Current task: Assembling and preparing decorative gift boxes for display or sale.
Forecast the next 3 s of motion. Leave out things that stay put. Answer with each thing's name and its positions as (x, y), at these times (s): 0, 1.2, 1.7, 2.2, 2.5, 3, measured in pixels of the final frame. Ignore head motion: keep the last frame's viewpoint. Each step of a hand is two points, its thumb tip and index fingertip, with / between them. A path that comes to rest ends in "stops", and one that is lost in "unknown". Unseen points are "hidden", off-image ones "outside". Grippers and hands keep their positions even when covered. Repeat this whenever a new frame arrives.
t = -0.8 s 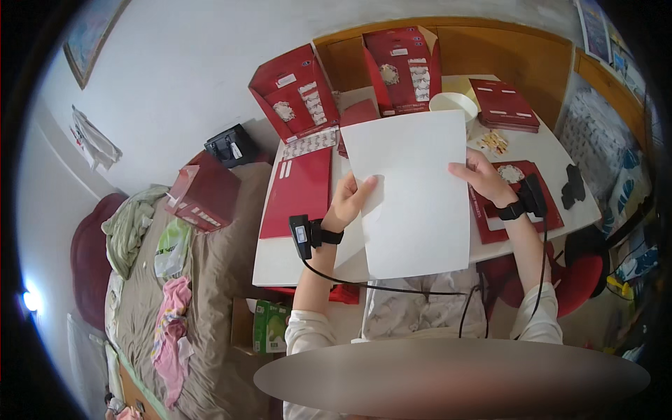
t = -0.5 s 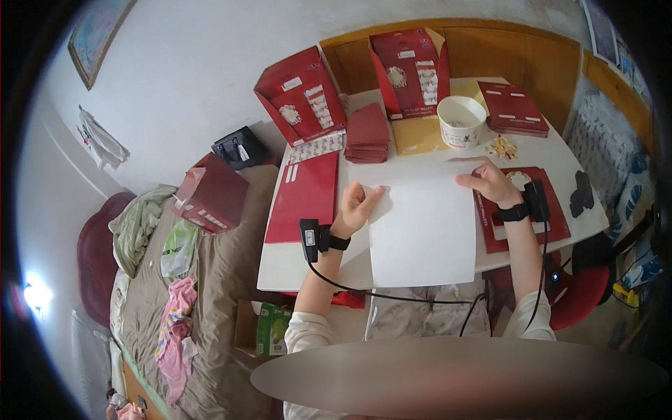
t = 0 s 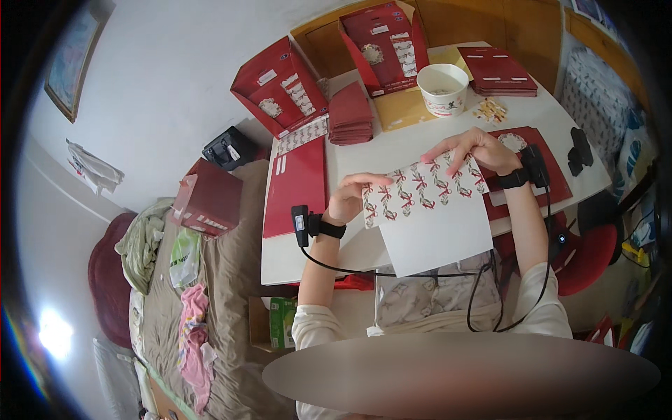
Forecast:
white cardboard sheet with patterned flap: (430, 218) (440, 234) (456, 210) (449, 169) (419, 167) (409, 159)
left hand: (367, 191)/(386, 181) (424, 199)/(412, 215) (413, 205)/(383, 222) (364, 163)/(383, 179) (386, 173)/(394, 168) (377, 168)/(379, 158)
right hand: (461, 162)/(450, 175) (424, 181)/(426, 184) (445, 155)/(447, 159) (467, 105)/(464, 113) (451, 99)/(440, 102) (442, 151)/(432, 143)

